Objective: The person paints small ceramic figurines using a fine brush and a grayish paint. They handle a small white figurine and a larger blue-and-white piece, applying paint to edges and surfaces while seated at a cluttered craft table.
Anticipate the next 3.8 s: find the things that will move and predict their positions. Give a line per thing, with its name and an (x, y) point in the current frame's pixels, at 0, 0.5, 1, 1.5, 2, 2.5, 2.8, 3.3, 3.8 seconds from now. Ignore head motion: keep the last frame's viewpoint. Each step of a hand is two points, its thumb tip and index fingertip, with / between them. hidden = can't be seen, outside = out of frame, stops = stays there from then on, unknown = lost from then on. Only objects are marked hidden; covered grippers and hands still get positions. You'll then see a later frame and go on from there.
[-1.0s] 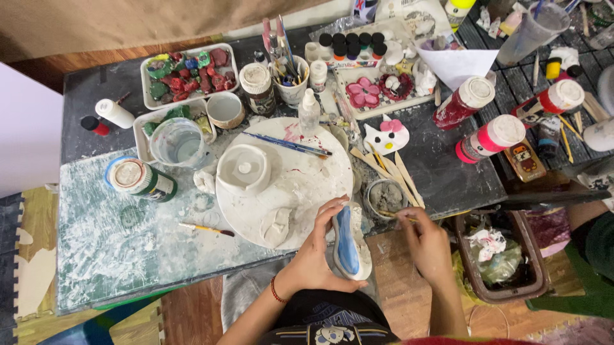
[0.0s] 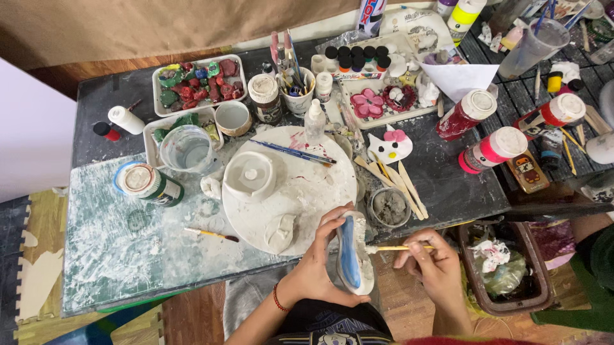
blue-and-white ceramic piece: (354, 253) (351, 263) (348, 268) (347, 268) (347, 270) (339, 256) (327, 247) (278, 240) (222, 252)
thin yellow paintbrush: (399, 248) (389, 261) (391, 265) (393, 267) (396, 259) (387, 245) (383, 231) (351, 222) (286, 217)
left hand: (365, 301)/(343, 219) (359, 316)/(335, 228) (354, 321)/(332, 230) (353, 322)/(332, 232) (353, 324)/(330, 233) (348, 310)/(323, 224) (338, 299)/(307, 216) (303, 292)/(241, 210) (258, 308)/(159, 218)
right hand: (414, 244)/(409, 247) (399, 266)/(402, 258) (401, 269)/(404, 262) (406, 269)/(407, 263) (406, 264)/(404, 255) (401, 249)/(399, 239) (392, 232)/(392, 225) (364, 224)/(363, 216) (295, 214)/(292, 206)

